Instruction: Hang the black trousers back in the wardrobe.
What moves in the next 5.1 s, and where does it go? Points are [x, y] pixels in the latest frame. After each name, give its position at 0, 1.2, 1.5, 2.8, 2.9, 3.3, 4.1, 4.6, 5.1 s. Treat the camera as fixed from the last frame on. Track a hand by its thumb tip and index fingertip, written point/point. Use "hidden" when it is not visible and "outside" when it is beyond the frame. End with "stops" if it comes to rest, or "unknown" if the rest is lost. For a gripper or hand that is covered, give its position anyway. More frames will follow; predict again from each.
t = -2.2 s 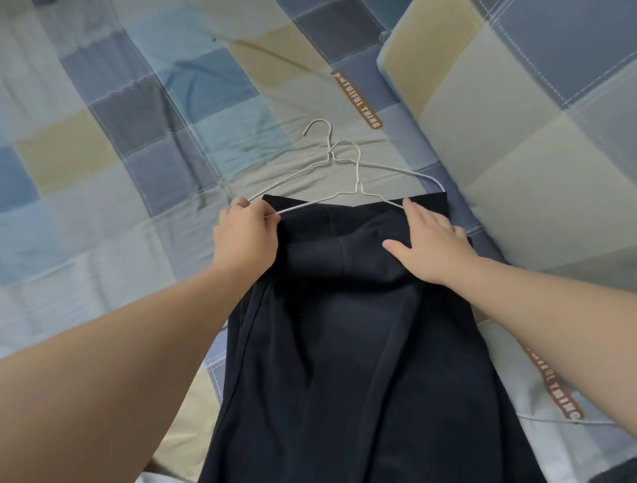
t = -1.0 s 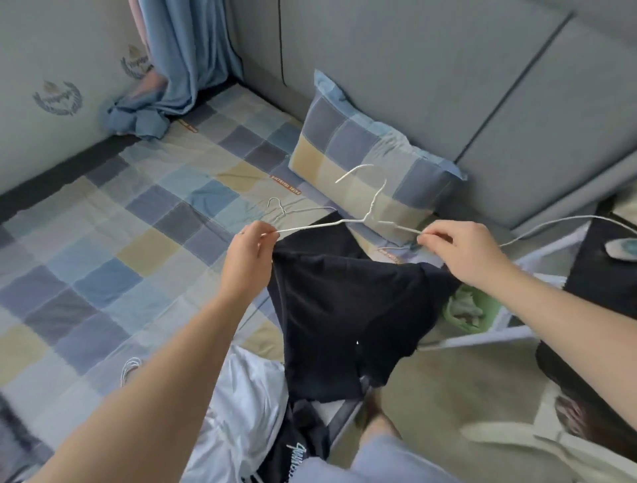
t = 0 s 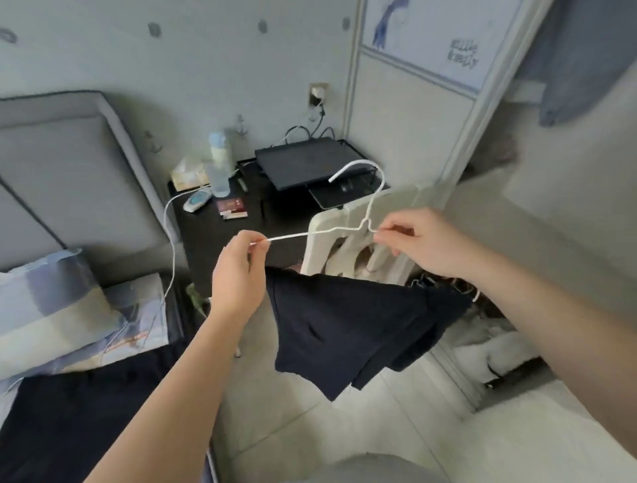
black trousers on a white wire hanger: [353, 324] outside outside outside outside outside outside outside outside
left hand: [262, 242]/[268, 244] outside outside outside outside outside outside outside outside
right hand: [374, 232]/[376, 245] outside outside outside outside outside outside outside outside

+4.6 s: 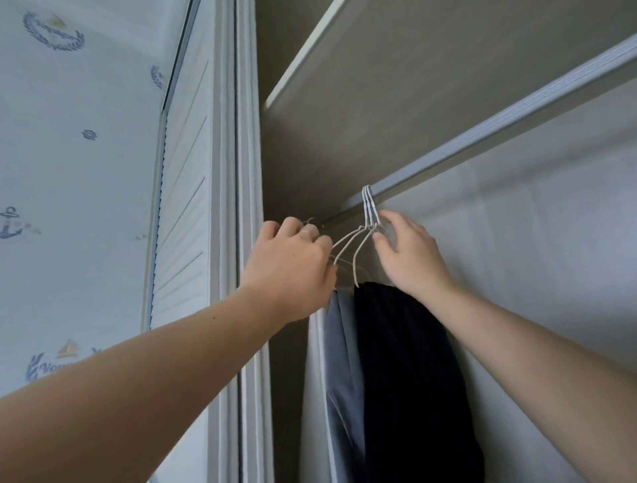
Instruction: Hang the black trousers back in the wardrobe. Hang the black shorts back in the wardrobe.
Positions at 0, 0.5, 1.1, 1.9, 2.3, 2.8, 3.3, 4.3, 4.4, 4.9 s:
black trousers on a white wire hanger: [413, 388] outside stops
left hand: [334, 264]/[321, 256] outside unknown
right hand: [377, 231]/[380, 212] outside unknown

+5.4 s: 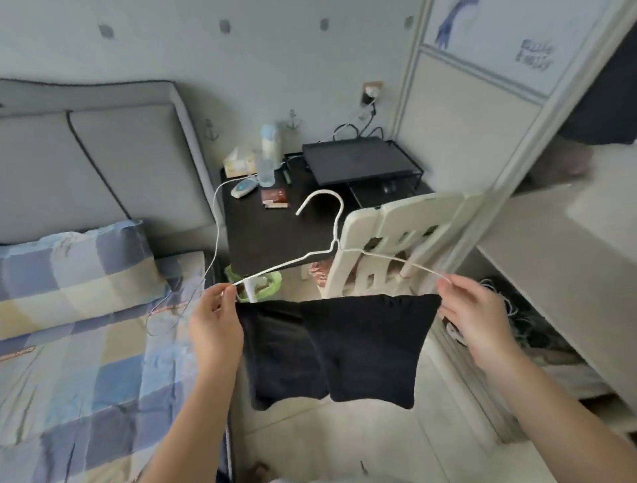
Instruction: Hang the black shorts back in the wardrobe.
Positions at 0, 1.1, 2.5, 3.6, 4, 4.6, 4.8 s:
black shorts on a white wire hanger: [333, 349] [599, 321] outside outside outside outside outside
left hand: [229, 289]/[235, 288] outside outside outside outside outside outside
right hand: [440, 282]/[440, 276] outside outside outside outside outside outside

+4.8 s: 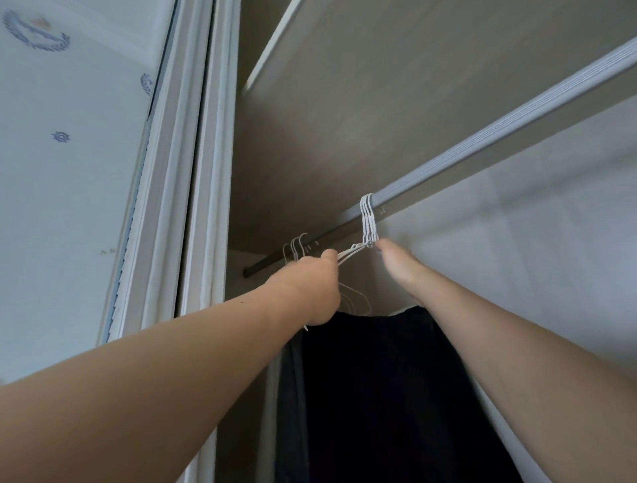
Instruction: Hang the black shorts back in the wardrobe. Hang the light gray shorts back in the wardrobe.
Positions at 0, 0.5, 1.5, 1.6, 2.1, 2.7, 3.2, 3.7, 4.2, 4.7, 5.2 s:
black shorts on a white wire hanger: [398, 398] [404, 419] hidden hidden hidden hidden hidden hidden hidden hidden hidden
left hand: [321, 286]/[328, 257] [347, 285]/[332, 257] unknown

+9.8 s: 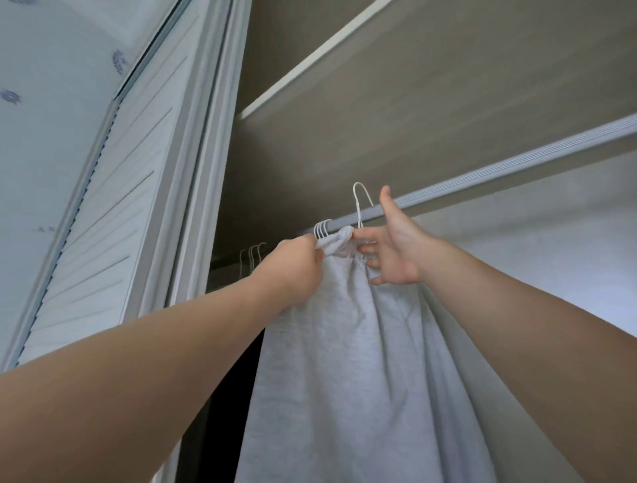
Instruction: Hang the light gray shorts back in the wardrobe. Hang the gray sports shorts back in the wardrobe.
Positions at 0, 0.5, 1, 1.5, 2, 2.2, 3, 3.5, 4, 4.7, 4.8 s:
light gray drawstring shorts on a white wire hanger: [358, 373] [366, 374] [352, 379] [332, 382] [360, 448] [376, 482] hidden hidden hidden hidden hidden
left hand: [314, 249]/[308, 262] [311, 267]/[311, 276] [308, 275]/[305, 270] [283, 295]/[293, 275] [281, 318]/[276, 271] [128, 430]/[141, 327] unknown
right hand: [381, 188]/[336, 245] [361, 205]/[330, 255] [356, 243]/[352, 251] [332, 246]/[325, 261] [335, 268]/[333, 259] [261, 349]/[281, 303] unknown

